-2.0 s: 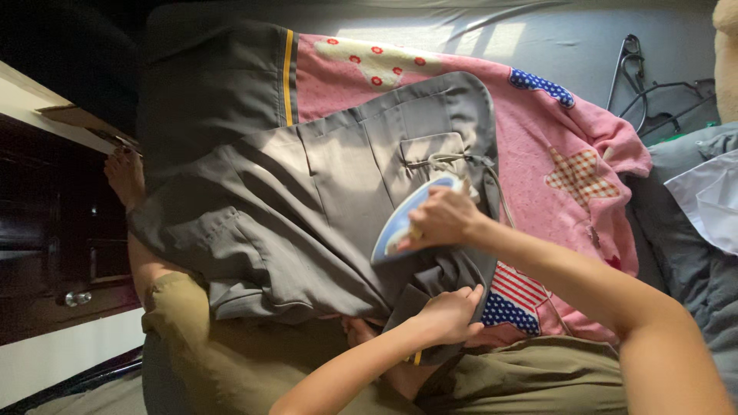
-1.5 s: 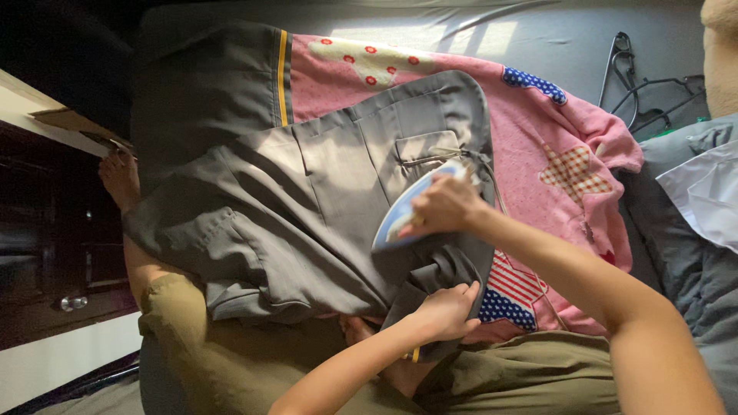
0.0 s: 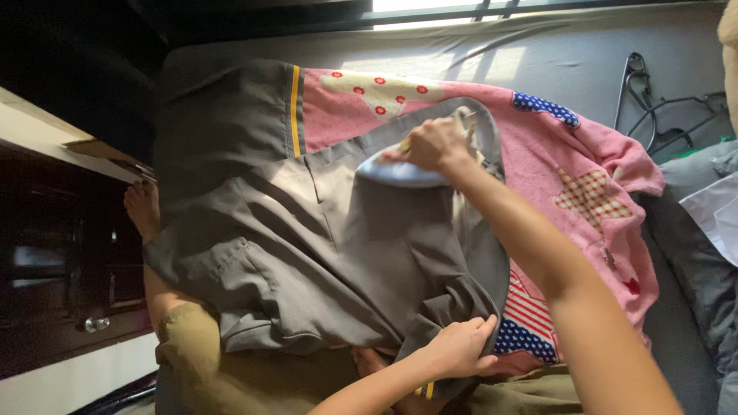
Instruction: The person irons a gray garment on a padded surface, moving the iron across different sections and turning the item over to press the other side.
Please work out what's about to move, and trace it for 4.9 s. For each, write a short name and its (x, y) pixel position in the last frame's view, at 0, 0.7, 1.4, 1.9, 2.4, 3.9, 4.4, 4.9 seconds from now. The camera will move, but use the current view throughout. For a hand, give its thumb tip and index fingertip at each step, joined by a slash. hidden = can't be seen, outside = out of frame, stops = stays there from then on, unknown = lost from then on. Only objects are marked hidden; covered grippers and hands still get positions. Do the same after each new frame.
blue and white iron: (406, 164) (535, 141) (483, 254) (488, 285) (472, 287) (475, 275) (461, 289) (457, 270)
gray jacket with yellow cuff stripes: (340, 236) (346, 248) (331, 248) (329, 252) (329, 251) (333, 251) (331, 244) (330, 236)
left hand: (494, 363)/(491, 316) (424, 337)/(432, 314) (374, 308)/(368, 303) (376, 305)/(368, 301) (378, 321)/(366, 317) (395, 345)/(369, 334) (410, 242)/(401, 245) (417, 238)/(413, 238)
right hand: (385, 159)/(418, 147) (526, 108)/(555, 125) (485, 235)/(501, 247) (492, 267)/(507, 280) (460, 280)/(482, 281) (470, 264)/(495, 272) (457, 274)/(481, 283) (451, 254)/(475, 264)

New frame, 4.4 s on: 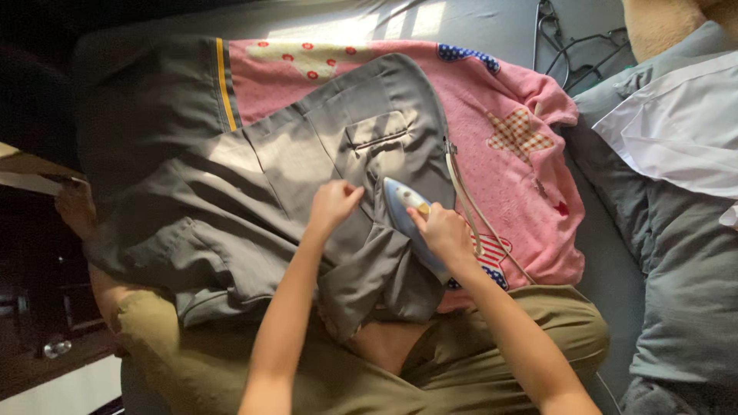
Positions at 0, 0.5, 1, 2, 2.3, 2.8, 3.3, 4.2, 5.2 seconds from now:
blue and white iron: (416, 225) (409, 207) (428, 191) (442, 186) (436, 237) (425, 200) (430, 218) (502, 37) (521, 13)
gray jacket with yellow cuff stripes: (288, 202) (288, 198) (290, 200) (287, 198) (288, 198) (286, 200) (288, 200) (300, 202) (313, 188)
left hand: (364, 189)/(357, 196) (372, 189)/(369, 191) (372, 189)/(368, 190) (373, 178)/(368, 178) (373, 178)/(368, 179) (361, 204)/(354, 207) (366, 217)/(358, 219) (376, 224)/(369, 223) (389, 242)/(379, 230)
right hand: (410, 210)/(434, 218) (402, 192)/(426, 200) (426, 169)/(446, 183) (442, 165)/(461, 179) (430, 230)/(450, 236) (418, 183)/(440, 193) (424, 205)/(449, 215) (515, 50)/(509, 53) (564, 19)/(541, 11)

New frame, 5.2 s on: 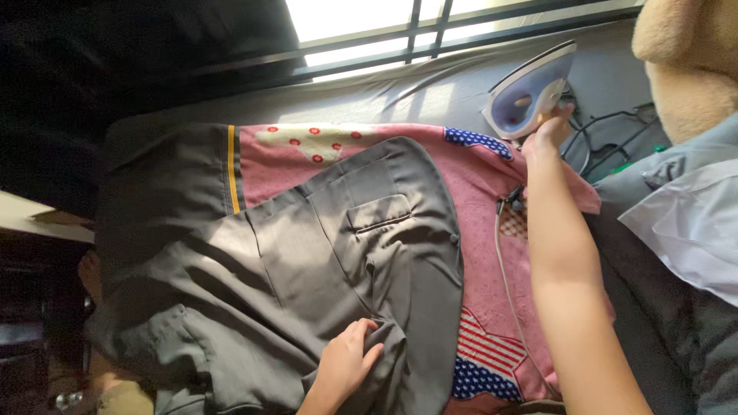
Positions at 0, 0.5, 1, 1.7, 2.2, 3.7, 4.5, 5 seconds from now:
blue and white iron: (528, 98) (541, 125) stops
gray jacket with yellow cuff stripes: (302, 282) (300, 291) (301, 292) (317, 291) (305, 296) (323, 347) (445, 359) (351, 267)
left hand: (381, 347)/(372, 330) (467, 339)/(453, 303) outside/(364, 414) (297, 359)/(302, 332) (233, 366)/(248, 359) outside (308, 386)/(290, 331) (231, 210)/(227, 178)
right hand: (581, 95)/(555, 85) (471, 291)/(465, 283) (441, 412)/(444, 394) (500, 328)/(507, 301) (494, 338)/(485, 300) (505, 411)/(483, 372) outside/(629, 398) (512, 229)/(513, 223)

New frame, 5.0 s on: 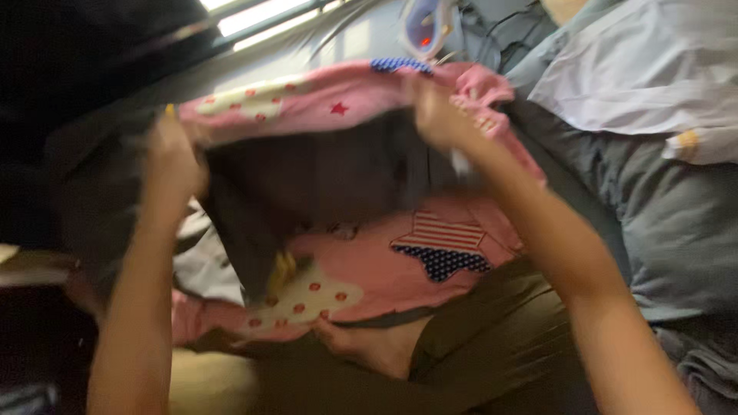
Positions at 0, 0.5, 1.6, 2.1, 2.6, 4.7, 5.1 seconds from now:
blue and white iron: (428, 25) (428, 25) (428, 25) (428, 25) (428, 25) hidden (481, 14)
gray jacket with yellow cuff stripes: (306, 179) (304, 50) (331, 171) (325, 174) (320, 180) (323, 191) (300, 186)
left hand: (187, 151)/(175, 123) (143, 83)/(132, 63) (232, 230)/(211, 226) (195, 210)/(184, 225) (159, 230)/(118, 223) (487, 74)/(482, 65) (358, 89)/(362, 84)
right hand: (430, 114)/(430, 109) (458, 80)/(442, 54) (461, 170)/(462, 173) (456, 158)/(475, 148) (486, 141)/(485, 136) unknown

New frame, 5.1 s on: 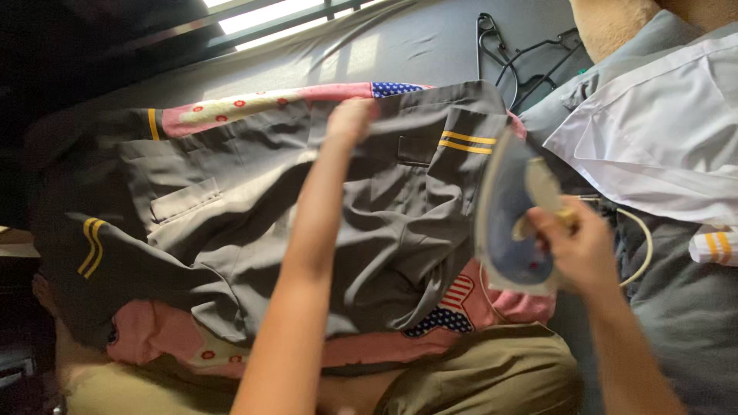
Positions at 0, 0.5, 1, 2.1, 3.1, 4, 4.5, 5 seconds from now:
blue and white iron: (521, 214) (516, 209) (457, 261) (341, 252) (329, 217) (342, 166) (380, 157) (395, 162)
gray jacket with yellow cuff stripes: (294, 213) (312, 212) (316, 237) (301, 236) stops
left hand: (372, 118)/(378, 113) (401, 318)/(401, 298) (400, 387)/(405, 353) (285, 235)/(285, 214) (297, 237)/(288, 206) stops
right hand: (536, 215)/(540, 215) (526, 212)/(534, 207) (467, 247)/(475, 243) (344, 223)/(365, 220) (333, 193)/(355, 191) (344, 140)/(364, 139) (390, 130)/(406, 135) (407, 133)/(422, 138)

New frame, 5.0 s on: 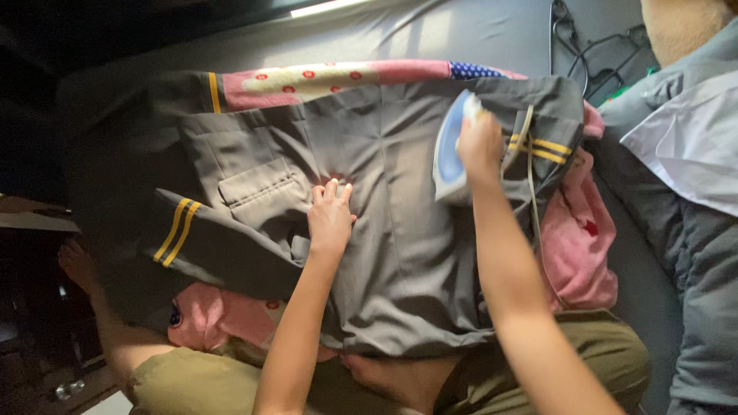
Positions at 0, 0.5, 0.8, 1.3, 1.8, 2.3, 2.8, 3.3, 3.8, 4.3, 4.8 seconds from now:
blue and white iron: (460, 146) (459, 161) (461, 126) (417, 212) (440, 151) (471, 130) (513, 194) (477, 138) (472, 157) (477, 158) (474, 182)
left hand: (354, 220)/(348, 185) (353, 220)/(348, 186) (352, 222)/(348, 188) (351, 224)/(347, 189) (443, 268)/(456, 256) (461, 246)/(451, 248) (449, 241)/(442, 239) (465, 264)/(462, 232) (455, 260)/(464, 239) (445, 195)/(444, 188) (460, 94)/(460, 89)
right hand: (466, 119)/(479, 125) (466, 129)/(480, 136) (461, 99)/(476, 105) (411, 195)/(427, 196) (422, 143)/(437, 131) (460, 115)/(474, 112) (497, 175)/(514, 171) (469, 126)/(488, 117) (469, 192)/(482, 167) (467, 182)/(488, 164) (462, 207)/(482, 190)

